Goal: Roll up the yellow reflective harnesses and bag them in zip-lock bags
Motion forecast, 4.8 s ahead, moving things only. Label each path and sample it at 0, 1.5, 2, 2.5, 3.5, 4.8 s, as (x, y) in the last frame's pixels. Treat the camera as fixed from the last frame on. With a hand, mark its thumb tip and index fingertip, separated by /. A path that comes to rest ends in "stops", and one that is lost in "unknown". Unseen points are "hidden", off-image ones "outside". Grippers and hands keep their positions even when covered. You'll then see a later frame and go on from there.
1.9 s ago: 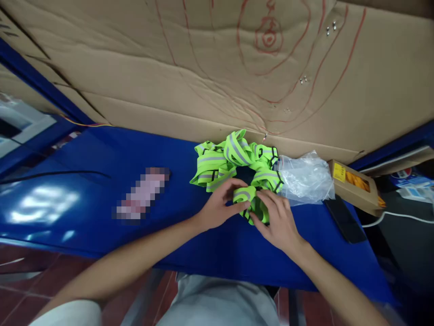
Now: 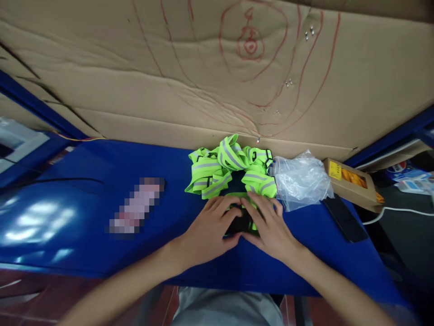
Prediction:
yellow reflective harness: (245, 212) (227, 213) (232, 240) (237, 238) (249, 233) (246, 230)
left hand: (237, 228)/(241, 218) outside/(11, 203) (14, 201)/(45, 196) unknown

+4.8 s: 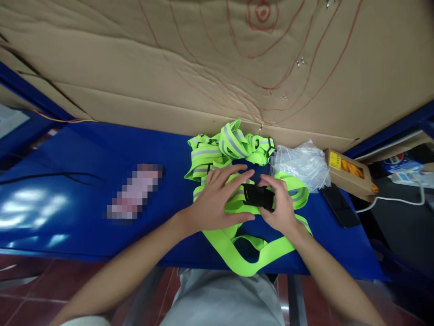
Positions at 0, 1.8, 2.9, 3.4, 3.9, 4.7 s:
yellow reflective harness: (248, 216) (245, 244) (242, 231) (242, 230) (242, 229) (241, 227)
left hand: (255, 217)/(254, 172) (225, 229)/(231, 228) (221, 188)/(236, 192) unknown
right hand: (260, 202)/(259, 177) (270, 223)/(256, 226) (268, 192)/(261, 199) (274, 192)/(263, 180) (261, 200)/(252, 201) (273, 200)/(256, 199)

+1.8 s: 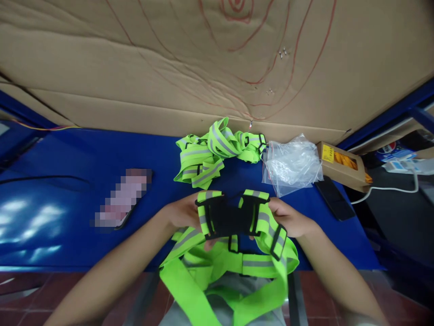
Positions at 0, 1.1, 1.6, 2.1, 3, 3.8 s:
yellow reflective harness: (232, 246) (232, 232) (232, 231) (232, 230) (229, 228) (233, 218)
left hand: (208, 233)/(219, 230) (207, 189)/(225, 192) unknown
right hand: (258, 223)/(245, 227) (258, 190)/(251, 197) (264, 190)/(251, 179) (251, 199)/(242, 201) (261, 199)/(246, 198) (253, 184)/(240, 173)

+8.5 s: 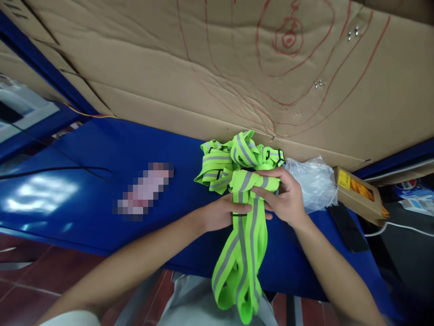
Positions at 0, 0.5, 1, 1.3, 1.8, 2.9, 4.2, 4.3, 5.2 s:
yellow reflective harness: (247, 226) (247, 225) (251, 216) (253, 211) (251, 213) (242, 191) (255, 217) (255, 218) (259, 220)
left hand: (252, 207)/(265, 204) (248, 190)/(258, 191) (251, 213)/(258, 190) (255, 217)/(262, 191) (261, 217)/(261, 202) (244, 187)/(241, 163) (260, 219)/(259, 205) (260, 218)/(259, 205) (266, 229)/(265, 218)
right hand: (253, 187)/(258, 176) (255, 213)/(250, 198) (247, 207)/(237, 182) (250, 205)/(241, 176) (250, 209)/(240, 188) (256, 199)/(256, 193) (255, 208)/(255, 192) (252, 206)/(253, 195) (257, 217)/(263, 205)

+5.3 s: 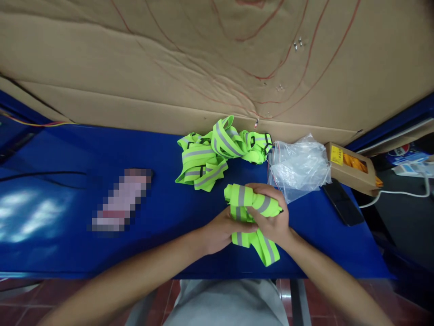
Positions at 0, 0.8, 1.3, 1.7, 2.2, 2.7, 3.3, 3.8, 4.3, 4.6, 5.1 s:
yellow reflective harness: (252, 210) (247, 208) (253, 212) (240, 196) (238, 192) (243, 197) (237, 191) (249, 207) (253, 230) (250, 226) (253, 229)
clear zip-lock bag: hidden hidden hidden hidden hidden hidden (295, 166) (279, 168) (262, 174) (260, 178) (260, 178)
right hand: (248, 208)/(253, 195) (245, 210)/(246, 195) (252, 215)/(245, 211) (244, 240)/(233, 201) (243, 212)/(239, 198) (239, 217)/(252, 180) (262, 182)/(264, 175) (265, 194)/(256, 188) (256, 196)/(248, 193) (255, 202)/(244, 201) (255, 197)/(249, 197)

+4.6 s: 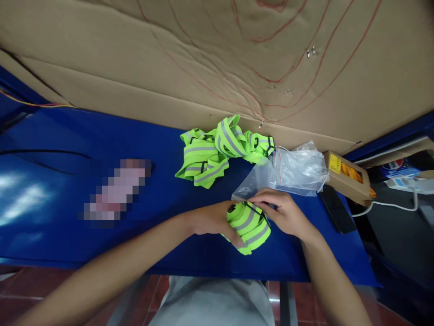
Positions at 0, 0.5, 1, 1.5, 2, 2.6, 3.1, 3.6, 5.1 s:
yellow reflective harness: (248, 226) (251, 229) (251, 225) (252, 229) (248, 217) (243, 200) (242, 197) (239, 189) (244, 199)
clear zip-lock bag: (261, 179) (260, 179) (261, 180) (263, 175) (253, 166) (240, 152) (243, 154) (244, 152) (262, 170)
left hand: (246, 253)/(256, 226) (247, 258)/(260, 219) (249, 251)/(257, 222) (254, 256)/(258, 231) (254, 240)/(258, 210) (252, 219)/(252, 189) (249, 212)/(245, 186) (246, 203)/(237, 179) (249, 222)/(246, 194)
right hand: (255, 203)/(244, 201) (255, 198)/(248, 197) (257, 198)/(250, 197) (260, 200)/(252, 199) (257, 207)/(247, 205) (261, 193)/(256, 184) (263, 188)/(261, 188) (265, 187)/(262, 188) (239, 206)/(233, 198)

